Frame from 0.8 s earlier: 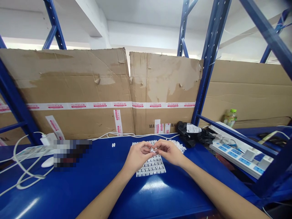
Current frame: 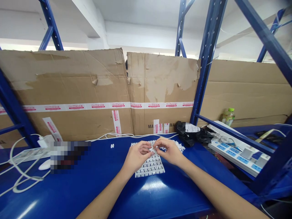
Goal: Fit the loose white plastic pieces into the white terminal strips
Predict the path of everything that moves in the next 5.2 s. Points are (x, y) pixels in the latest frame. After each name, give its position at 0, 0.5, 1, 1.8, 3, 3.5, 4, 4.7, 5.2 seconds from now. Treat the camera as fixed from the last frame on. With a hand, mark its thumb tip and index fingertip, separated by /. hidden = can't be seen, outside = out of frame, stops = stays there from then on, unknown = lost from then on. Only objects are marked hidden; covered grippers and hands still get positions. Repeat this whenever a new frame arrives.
white terminal block: (151, 150) (152, 151) (152, 150) (152, 150) (151, 152) (152, 153) (153, 149) (153, 153) (116, 144)
left hand: (155, 153)/(151, 146) (156, 155)/(153, 147) (154, 153)/(153, 150) (152, 151)/(154, 151) (153, 154)/(154, 150) (154, 155)/(156, 152) (153, 151)/(152, 141) (153, 154)/(154, 145) (117, 145)/(119, 143)
right hand: (155, 149)/(153, 149) (154, 152)/(151, 154) (155, 151)/(151, 152) (155, 152)/(150, 150) (154, 151)/(153, 153) (155, 153)/(154, 154) (155, 153)/(151, 148) (153, 156)/(148, 149) (156, 152)/(152, 148)

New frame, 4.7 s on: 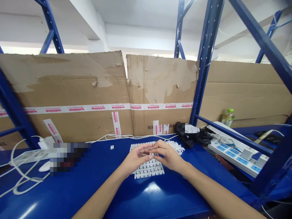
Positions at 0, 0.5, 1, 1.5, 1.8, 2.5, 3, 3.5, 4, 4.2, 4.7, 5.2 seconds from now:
white terminal block: (151, 155) (115, 146) (113, 146) (110, 146) stops
white terminal block: (138, 176) (138, 176) (138, 176) (138, 176) (138, 175) (131, 165) (144, 143) (150, 148) (152, 149) (152, 149) (148, 145) (149, 146)
left hand: (152, 155)/(153, 146) (117, 147)/(119, 145) (114, 147)/(117, 146) (130, 153)/(133, 152) (140, 188)/(141, 174) (134, 167)/(137, 161) (148, 144)/(147, 140) (154, 151)/(152, 145) (156, 152)/(153, 147) (156, 152)/(153, 147) (152, 148)/(149, 143) (151, 148)/(149, 146)
right hand: (152, 157)/(147, 151) (156, 153)/(152, 149) (159, 149)/(155, 146) (172, 142)/(166, 140) (168, 145)/(161, 144) (166, 148)/(163, 151) (166, 146)/(162, 145) (155, 146)/(153, 145) (155, 148)/(153, 149) (156, 148)/(153, 149) (162, 146)/(157, 146) (164, 150)/(160, 152)

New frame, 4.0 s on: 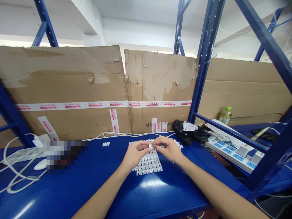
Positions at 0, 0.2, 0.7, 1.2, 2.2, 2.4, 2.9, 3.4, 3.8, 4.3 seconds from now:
white terminal block: (151, 147) (151, 146) (147, 143) (147, 144) (150, 148) (150, 148) (151, 148) (151, 149) (145, 145) (110, 144)
left hand: (154, 149)/(151, 145) (155, 150)/(152, 145) (150, 145)/(148, 141) (149, 146)/(147, 143) (153, 151)/(153, 146) (153, 151)/(153, 146) (154, 151)/(153, 146) (153, 151)/(155, 148) (145, 147)/(150, 143) (112, 144)/(114, 142)
right hand: (154, 146)/(152, 146) (154, 145)/(152, 147) (160, 144)/(156, 144) (162, 147)/(158, 150) (153, 147)/(152, 143) (153, 147)/(153, 143) (153, 147)/(153, 143) (152, 150)/(151, 146) (152, 148)/(150, 145) (153, 148)/(152, 148)

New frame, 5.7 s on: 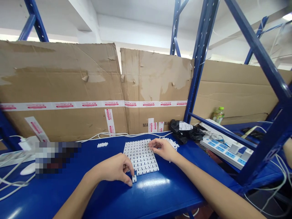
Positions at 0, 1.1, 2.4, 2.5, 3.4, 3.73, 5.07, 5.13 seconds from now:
white terminal block: (134, 179) (144, 152) (142, 147) (142, 147) (146, 150) (146, 151) (108, 144) (109, 144)
small white plastic insert: hidden hidden (163, 161) (161, 160) (148, 148) hidden hidden hidden
left hand: (133, 187)/(134, 179) (143, 155)/(146, 151) (145, 150)/(142, 147) (145, 151)/(142, 147) (148, 154)/(147, 148) (149, 156)/(148, 149) (112, 142)/(111, 141) (114, 141)/(114, 140)
right hand: (150, 149)/(149, 147) (147, 152)/(147, 147) (165, 162)/(163, 163) (162, 161)/(161, 162) (150, 152)/(148, 149) (150, 153)/(148, 151) (153, 147)/(152, 147) (155, 145)/(154, 145)

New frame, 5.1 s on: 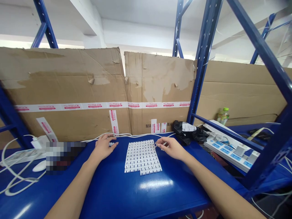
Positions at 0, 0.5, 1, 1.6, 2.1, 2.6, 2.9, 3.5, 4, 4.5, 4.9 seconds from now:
white terminal block: (143, 173) (144, 172) (142, 161) (141, 149) (148, 148) (150, 149) stops
white terminal block: (147, 172) (147, 172) (146, 179) (145, 191) stops
left hand: (118, 142)/(117, 140) (152, 204)/(155, 180) unknown
right hand: (158, 145)/(157, 146) (167, 145)/(159, 141) (164, 148)/(162, 152) (161, 144)/(158, 145) (156, 145)/(157, 143) (154, 148)/(155, 145) (153, 149)/(154, 146) (154, 149)/(152, 149) (153, 150)/(152, 151) (153, 152)/(151, 154) (153, 150)/(151, 149)

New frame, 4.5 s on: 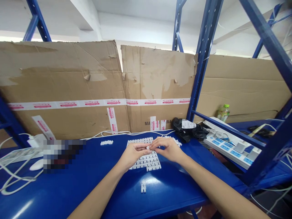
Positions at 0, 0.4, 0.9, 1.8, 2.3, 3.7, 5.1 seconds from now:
white terminal block: (148, 148) (149, 147) (150, 147) (149, 146) (148, 146) (114, 142) (115, 142)
white terminal block: (143, 189) (143, 189) (143, 189) (143, 189) (143, 189) (143, 189) (136, 142)
left hand: (153, 152)/(154, 145) (153, 150)/(154, 143) (154, 152)/(153, 143) (153, 150)/(152, 143) (152, 150)/(152, 143) (121, 140)/(121, 137) (140, 144)/(141, 137)
right hand: (152, 150)/(150, 151) (152, 148)/(150, 147) (153, 145)/(152, 143) (154, 146)/(152, 146) (153, 147)/(152, 146) (157, 142)/(155, 143) (162, 146)/(157, 147)

